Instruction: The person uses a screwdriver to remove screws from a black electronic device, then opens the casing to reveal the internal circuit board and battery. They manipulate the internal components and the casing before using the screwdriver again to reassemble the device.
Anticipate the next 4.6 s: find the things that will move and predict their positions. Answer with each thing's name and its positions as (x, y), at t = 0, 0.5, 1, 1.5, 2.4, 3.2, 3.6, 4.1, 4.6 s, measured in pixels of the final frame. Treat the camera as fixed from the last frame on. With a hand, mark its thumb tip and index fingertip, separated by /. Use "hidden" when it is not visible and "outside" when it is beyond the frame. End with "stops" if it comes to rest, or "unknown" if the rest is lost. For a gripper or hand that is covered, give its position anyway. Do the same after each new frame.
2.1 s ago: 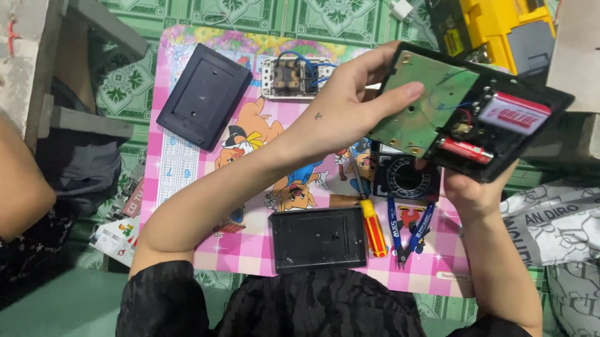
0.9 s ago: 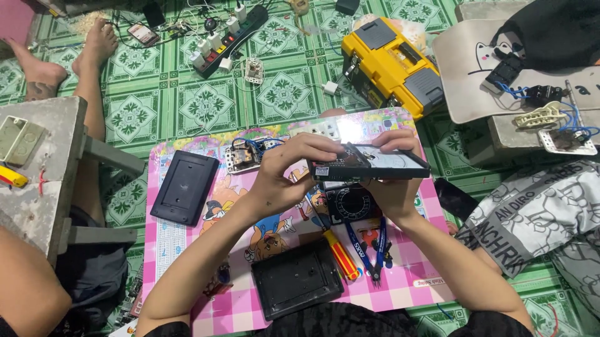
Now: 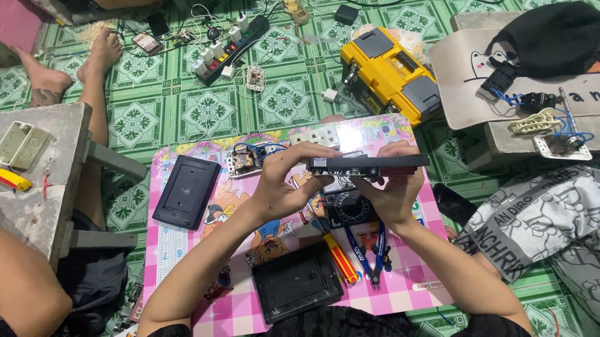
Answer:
black analog multimeter with open back: (367, 167) (365, 158) (354, 146) (352, 145) (349, 147) (346, 136) (349, 130) stops
left hand: (333, 177)/(335, 158) (333, 190)/(349, 182) (341, 176)/(344, 178) (328, 157)/(332, 149) (329, 160)/(325, 160) (328, 158)/(327, 138) (330, 162)/(320, 140) (334, 161)/(325, 153) (330, 161)/(318, 135)
right hand: (352, 169)/(388, 159) (356, 172)/(379, 135) (364, 165)/(357, 143) (348, 169)/(349, 149) (345, 176)/(348, 155) (342, 170)/(349, 148) (350, 167)/(358, 153) (353, 164)/(359, 156) (347, 167)/(355, 152)

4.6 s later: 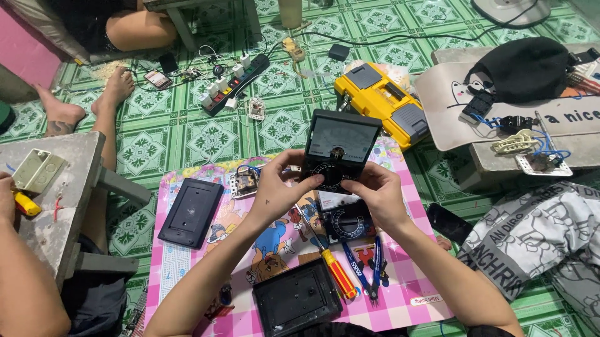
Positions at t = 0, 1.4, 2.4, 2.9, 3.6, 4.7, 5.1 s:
black analog multimeter with open back: (338, 152) (326, 226) (325, 225) (309, 239) (304, 245) (333, 154) (340, 152)
left hand: (324, 179)/(313, 156) (321, 216)/(320, 208) (315, 213)/(323, 207) (295, 219)/(307, 218) (278, 219)/(298, 207) (314, 173)/(297, 138) (332, 182)/(324, 169)
right hand: (340, 185)/(347, 171) (351, 207)/(347, 207) (356, 209)/(346, 206) (341, 209)/(335, 209) (333, 210)/(319, 206) (329, 186)/(336, 171) (329, 191)/(338, 170)

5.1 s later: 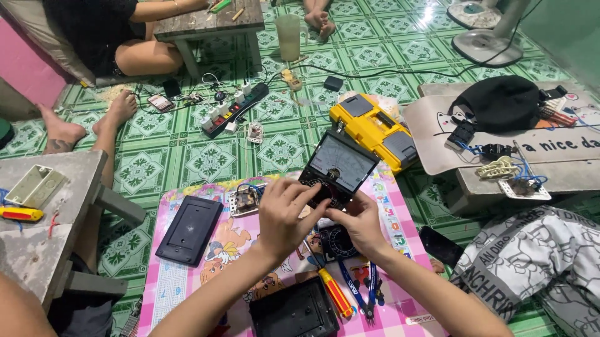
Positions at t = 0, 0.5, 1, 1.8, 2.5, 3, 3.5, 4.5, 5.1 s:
black analog multimeter with open back: (335, 173) (334, 175) (329, 176) (318, 178) (297, 196) (295, 206) (302, 207) stops
left hand: (327, 200)/(321, 188) (324, 204)/(330, 197) (320, 198)/(323, 194) (321, 202)/(315, 207) (300, 221)/(301, 213) (299, 237)/(300, 221) (300, 234)/(302, 219) (300, 236)/(304, 216) (299, 243)/(304, 221)
right hand: (324, 210)/(333, 191) (323, 215)/(332, 196) (323, 217)/(334, 200) (335, 207)/(336, 197) (315, 215)/(315, 204) (315, 223)/(305, 223) (302, 229)/(302, 225) (312, 222)/(315, 206) (313, 224)/(311, 212)

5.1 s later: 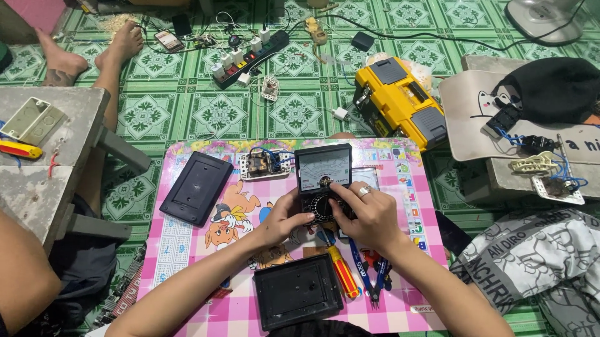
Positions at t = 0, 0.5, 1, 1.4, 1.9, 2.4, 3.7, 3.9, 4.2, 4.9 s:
black analog multimeter with open back: (324, 183) (327, 185) (325, 184) (323, 181) (324, 180) (342, 183) (318, 185) (313, 184) (292, 186) (290, 179)
left hand: (313, 217)/(321, 194) (318, 213)/(328, 192) (314, 212)/(324, 193) (315, 219)/(324, 199) (326, 220)/(323, 180) (320, 244)/(327, 204) (307, 216)/(310, 186) (294, 203)/(301, 184) (285, 205)/(291, 186) (278, 191)/(280, 199)
right hand: (332, 200)/(332, 187) (334, 203)/(320, 189) (339, 197)/(336, 178) (334, 196)/(343, 174) (317, 221)/(334, 180) (362, 201)/(337, 171) (311, 220)/(323, 186) (319, 211)/(329, 174) (386, 192)/(383, 187) (351, 316)/(333, 270)

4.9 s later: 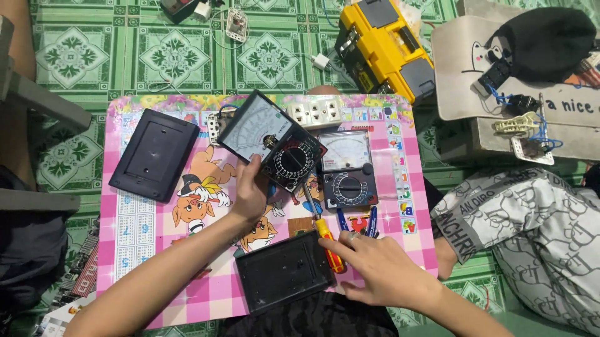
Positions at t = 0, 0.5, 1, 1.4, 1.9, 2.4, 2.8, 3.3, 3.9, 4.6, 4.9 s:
black analog multimeter with open back: (272, 142) (277, 144) (306, 173) (306, 172) (303, 170) (287, 177) stops
yellow and red screwdriver: (327, 238) (353, 223) (396, 170) (368, 157) (384, 159) (392, 156) (351, 169) (330, 167) (319, 166) (317, 165) (325, 172)
left hand: (259, 158)/(261, 166) (273, 163)/(274, 146) (304, 178)/(300, 158) (304, 177)/(299, 155) (303, 173)/(295, 149) (275, 170)/(253, 144) (291, 173)/(307, 166) (231, 132)/(236, 131) (238, 135)/(240, 135) (250, 143)/(249, 141) (264, 153)/(261, 154)
right hand: (341, 287)/(323, 242) (375, 251)/(370, 224) (421, 186)/(420, 141) (372, 174)/(384, 131) (392, 171)/(411, 130) (445, 129)/(431, 147) (381, 158)/(372, 169) (349, 184)/(345, 151) (350, 183)/(341, 161) (344, 181)/(337, 160) (350, 187)/(344, 169)

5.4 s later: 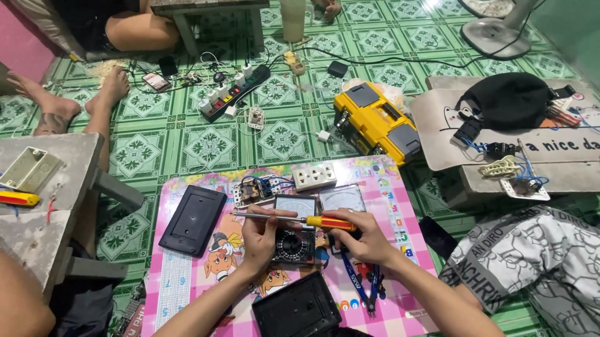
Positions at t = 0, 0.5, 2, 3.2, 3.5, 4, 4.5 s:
yellow and red screwdriver: (314, 221) (318, 222) (311, 182) (295, 197) (295, 200) (301, 197) (296, 201)
left hand: (274, 214)/(273, 215) (279, 214)/(278, 218) (288, 231)/(298, 213) (289, 230)/(296, 215) stops
right hand: (332, 229)/(321, 213) (332, 230)/(325, 212) (304, 194)/(312, 163) (294, 203)/(283, 178) (291, 198)/(285, 181) (291, 195)/(298, 179) (300, 196)/(293, 187)

